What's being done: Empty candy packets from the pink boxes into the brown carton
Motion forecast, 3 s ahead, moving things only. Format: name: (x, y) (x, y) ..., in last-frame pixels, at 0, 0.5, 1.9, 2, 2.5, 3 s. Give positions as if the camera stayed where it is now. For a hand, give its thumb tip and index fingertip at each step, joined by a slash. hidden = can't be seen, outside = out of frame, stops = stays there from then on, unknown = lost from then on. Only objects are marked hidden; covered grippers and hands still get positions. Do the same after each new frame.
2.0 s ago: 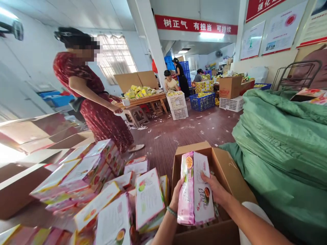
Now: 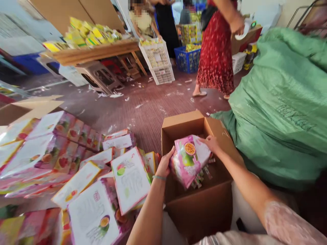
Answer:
pink passion fruit candy box: (190, 159) (183, 147) hidden hidden hidden hidden
green and pink lime candy box: (131, 178) (131, 178) (131, 178) (131, 178) (132, 173) (155, 168)
clear plastic lid: hidden hidden (200, 141) (214, 140) hidden hidden
left hand: (176, 149)/(179, 148) (171, 147)/(178, 143) (164, 146)/(160, 140) (153, 150)/(138, 146) (149, 161)/(126, 163) (150, 167)/(149, 148)
right hand: (197, 139)/(206, 143) (200, 135)/(197, 139) (220, 133)/(220, 132) (231, 136)/(234, 134) unknown

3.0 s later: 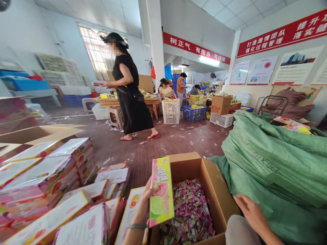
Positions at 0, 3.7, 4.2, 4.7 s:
green and pink lime candy box: (161, 191) (181, 193) (194, 193) (183, 183)
left hand: (159, 188)/(157, 175) (180, 176)/(184, 176) (179, 180)/(189, 183) (173, 180)/(180, 183)
right hand: (236, 199)/(235, 200) (192, 174)/(187, 178) unknown

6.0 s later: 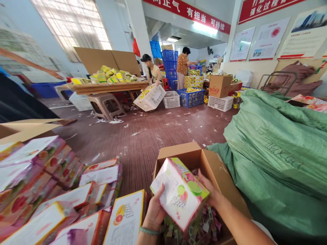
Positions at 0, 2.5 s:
green and pink lime candy box: (179, 193) (284, 214)
left hand: (166, 186)/(167, 178) outside
right hand: (200, 168)/(190, 178) outside/(286, 219)

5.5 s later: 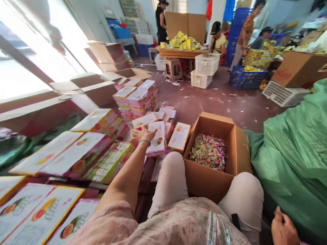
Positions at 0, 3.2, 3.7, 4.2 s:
pink passion fruit candy box: (156, 137) (211, 140) (212, 137) (206, 127)
left hand: (157, 130)/(142, 128) (200, 127)/(201, 130) (198, 126)/(202, 131) (194, 127)/(200, 127)

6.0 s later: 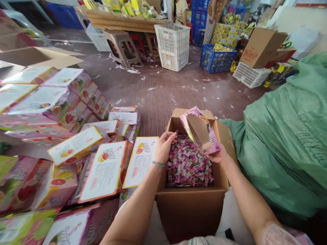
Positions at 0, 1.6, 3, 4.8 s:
yellow and pink grapefruit candy box: (142, 161) (178, 163) (205, 172) (192, 155)
left hand: (177, 132)/(175, 135) (180, 157)/(182, 136) (195, 156)/(192, 157) (179, 135)/(190, 138)

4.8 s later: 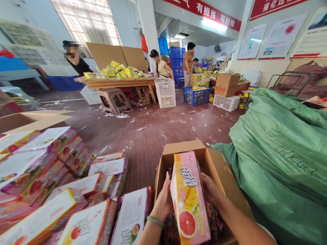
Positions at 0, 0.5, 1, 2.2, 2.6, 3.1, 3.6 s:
yellow and pink grapefruit candy box: (190, 197) (179, 181) (183, 174) (193, 172) (266, 202) outside hidden
pink passion fruit candy box: (132, 218) (132, 218) (132, 218) (136, 226) hidden hidden hidden
left hand: (172, 175)/(184, 175) (168, 179)/(174, 174) unknown

